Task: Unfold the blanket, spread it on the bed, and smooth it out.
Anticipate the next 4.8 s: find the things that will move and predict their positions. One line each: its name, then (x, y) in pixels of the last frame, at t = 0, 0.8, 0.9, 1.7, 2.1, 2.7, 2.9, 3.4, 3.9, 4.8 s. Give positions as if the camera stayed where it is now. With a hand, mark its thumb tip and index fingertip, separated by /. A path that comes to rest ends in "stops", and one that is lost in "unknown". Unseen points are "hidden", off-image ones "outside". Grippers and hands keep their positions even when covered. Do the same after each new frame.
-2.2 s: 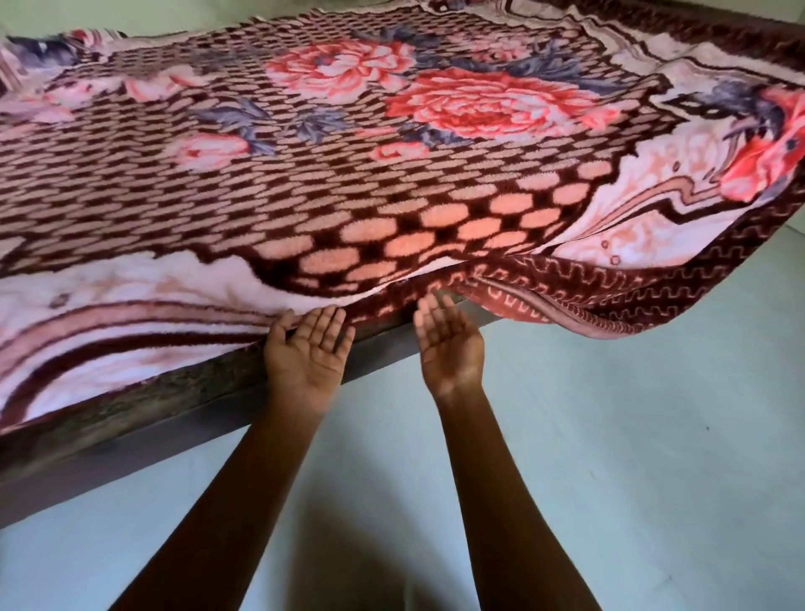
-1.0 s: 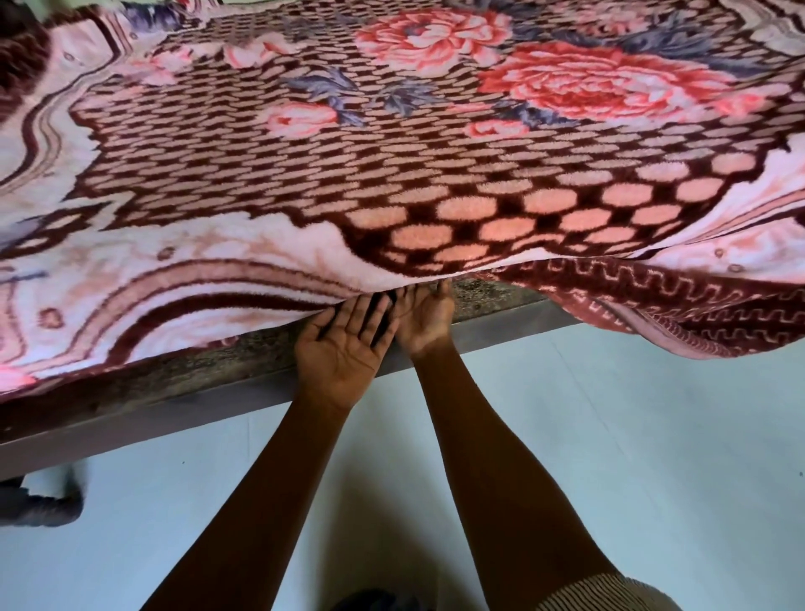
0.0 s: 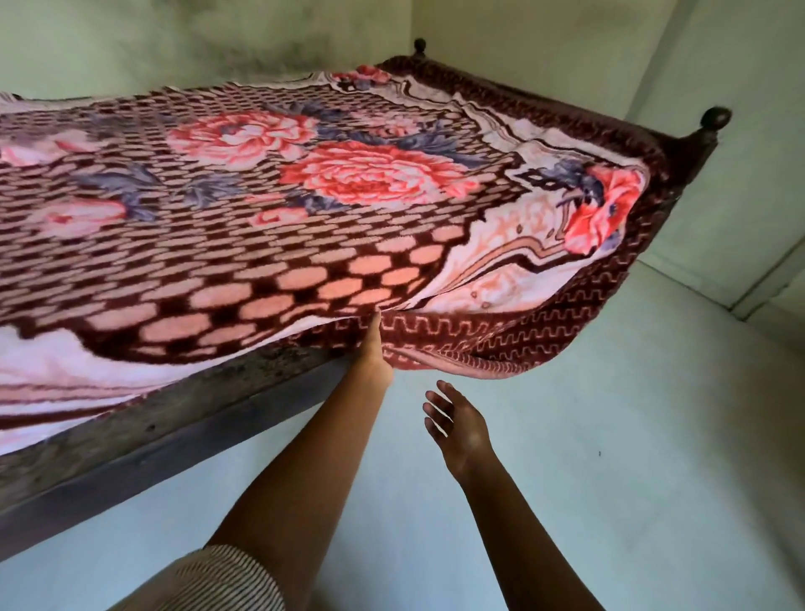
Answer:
maroon and pink floral blanket: (302, 208) (285, 207) (288, 210) (323, 209) (322, 207) (302, 199) (302, 199) (202, 178) (209, 197) (273, 338)
left hand: (384, 310)/(386, 333) (345, 321)/(360, 317) (340, 318)/(357, 309) (346, 311)/(357, 296) (312, 323)/(324, 306) (300, 335)/(324, 320) (323, 306)/(331, 290) (202, 275)/(229, 252) (227, 308)/(234, 277) (351, 211)/(328, 262)
right hand: (444, 387)/(432, 383) (401, 327)/(410, 345) (403, 324)/(416, 341) (428, 297)/(406, 291) (384, 319)/(355, 306) (383, 330)/(371, 319) (362, 297)/(346, 293) (236, 253)/(241, 241) (253, 282)/(253, 262) (405, 199)/(397, 226)

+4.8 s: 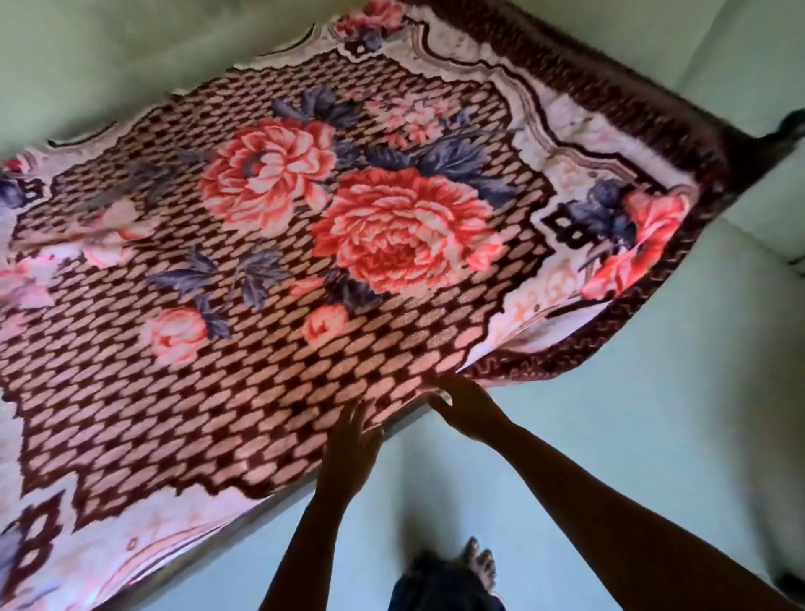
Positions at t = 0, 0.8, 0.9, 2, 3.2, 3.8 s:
maroon and pink floral blanket: (302, 265) (302, 265) (302, 265) (302, 265) (617, 265) (629, 257)
left hand: (390, 416)/(376, 414) (706, 205)/(699, 223) (705, 211)/(693, 227) (692, 323)/(685, 319) (663, 309)/(642, 307) (672, 306)/(652, 322)
right hand: (431, 391)/(426, 388) (754, 213)/(737, 215) (758, 208)/(741, 211) (681, 287)/(669, 282) (654, 292)/(645, 298) (679, 300)/(676, 297)

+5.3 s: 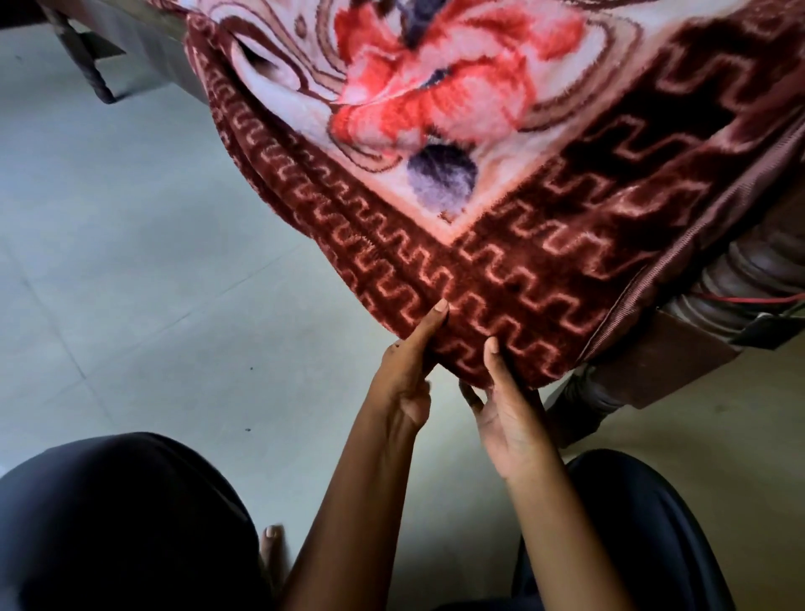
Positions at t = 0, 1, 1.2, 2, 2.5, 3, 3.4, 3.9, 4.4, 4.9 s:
maroon and pink floral blanket: (465, 151) (449, 55) (468, 49) (480, 67) (450, 11) (450, 3) (453, 9) (454, 5) (454, 0) outside
left hand: (448, 310)/(456, 320) (456, 161)/(490, 167) (433, 145)/(472, 181) (458, 86)/(516, 135) (472, 30)/(545, 52) (468, 41)/(535, 71) (466, 43)/(531, 74) (467, 40)/(528, 74) (429, 37)/(488, 90) (360, 46)/(384, 46)
right hand: (489, 337)/(487, 320) (500, 318)/(493, 345) (503, 326)/(495, 351) (513, 287)/(507, 302) (598, 202)/(570, 170) (589, 222)/(613, 169) (647, 177)/(643, 156) (584, 223)/(585, 193) (528, 184)/(500, 181) (524, 154)/(520, 114)

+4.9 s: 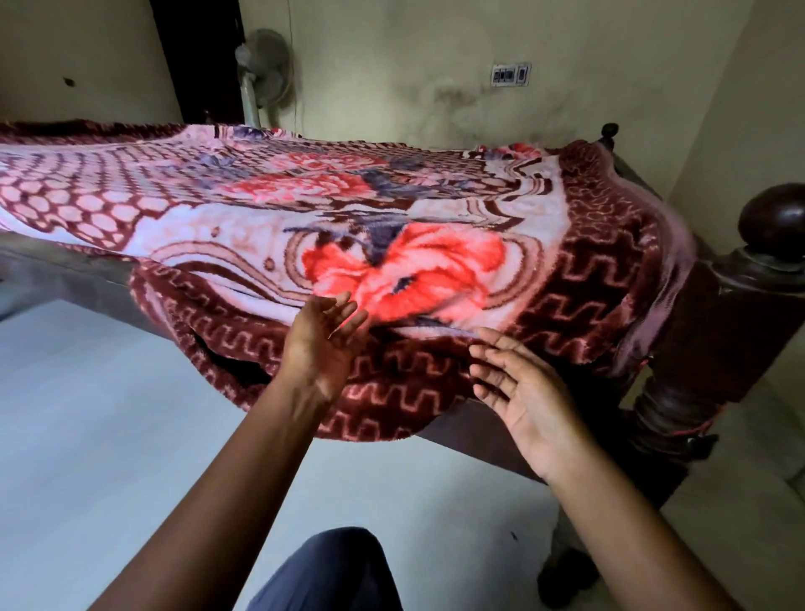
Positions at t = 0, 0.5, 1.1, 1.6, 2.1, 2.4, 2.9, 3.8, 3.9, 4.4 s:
maroon and pink floral blanket: (365, 227) (382, 240) (374, 239) (364, 226) (352, 216) (325, 218) (245, 205) (265, 198) (264, 199) (284, 201)
left hand: (337, 295)/(358, 294) (331, 285)/(382, 309) (316, 279)/(377, 298) (319, 268)/(373, 287) (322, 270)/(365, 278) (249, 306)/(266, 294) (215, 305)/(239, 302) (246, 307)/(307, 304) (254, 300)/(320, 300) (287, 288)/(345, 285)
right hand: (487, 355)/(477, 331) (436, 390)/(440, 396) (457, 353)/(425, 354) (445, 351)/(438, 336) (440, 318)/(425, 297) (367, 319)/(365, 300) (328, 276)/(313, 269) (361, 295)/(365, 285) (368, 293)/(370, 282) (370, 281)/(371, 271)

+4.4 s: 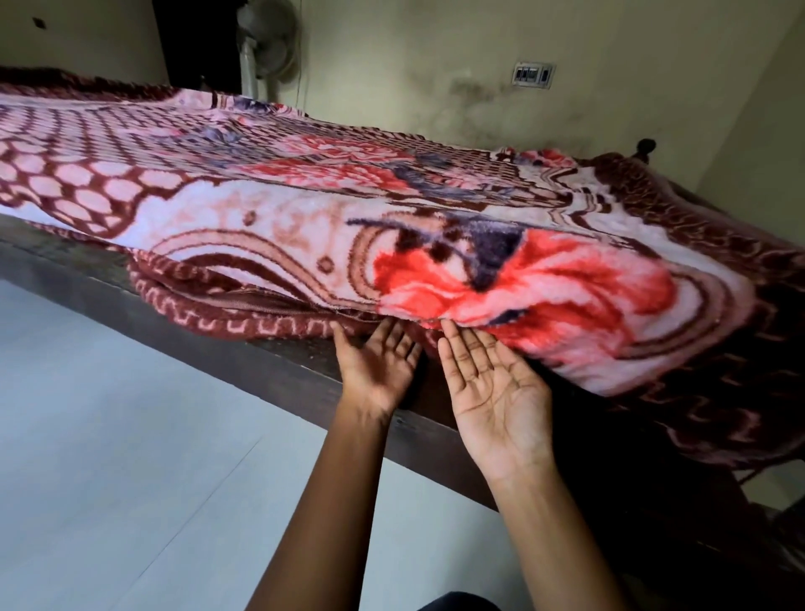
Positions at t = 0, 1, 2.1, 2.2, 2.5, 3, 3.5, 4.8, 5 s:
maroon and pink floral blanket: (352, 214) (319, 210) (265, 187) (270, 182) (277, 190) (275, 192) (271, 187) (377, 175) (407, 193)
left hand: (336, 319)/(401, 316) (204, 313)/(224, 302) (124, 256)/(208, 254) (151, 243)/(215, 247) (170, 244)/(232, 256) (162, 270)/(202, 265) (137, 252)/(217, 244) (560, 202)/(556, 202) (622, 207)/(598, 194)
right hand: (498, 349)/(460, 315) (347, 317)/(338, 299) (322, 298)/(305, 285) (326, 302)/(309, 288) (317, 330)/(308, 311) (313, 307)/(312, 290) (308, 301)/(298, 281) (600, 247)/(571, 241) (605, 250)/(586, 234)

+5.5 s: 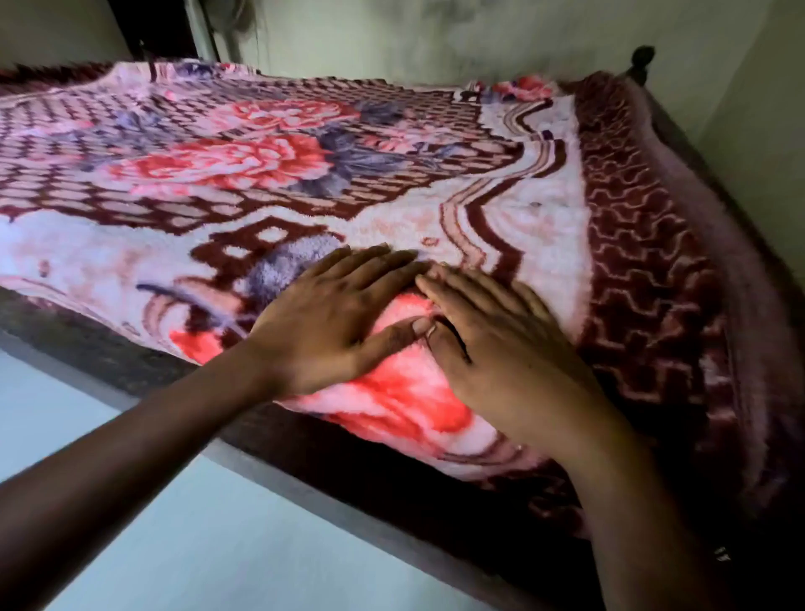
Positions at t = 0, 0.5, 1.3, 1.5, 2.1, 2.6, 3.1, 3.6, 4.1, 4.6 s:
maroon and pink floral blanket: (327, 202) (264, 59) (279, 0) (279, 0) (397, 84) (425, 102) (427, 127) (442, 68) (454, 78) (459, 108)
left hand: (425, 321)/(426, 257) (447, 326)/(408, 313) outside/(792, 205) outside/(775, 160) (762, 263)/(718, 293) (704, 259)/(617, 303) (654, 282)/(592, 327) (721, 201)/(690, 212) (626, 148)/(629, 186) (601, 157)/(605, 220)
right hand: (428, 319)/(409, 262) (453, 345)/(438, 321) outside outside (712, 175)/(659, 196) (666, 209)/(651, 241) (649, 231)/(637, 262) (652, 154)/(633, 169) (628, 141)/(622, 160) (614, 151)/(606, 177)

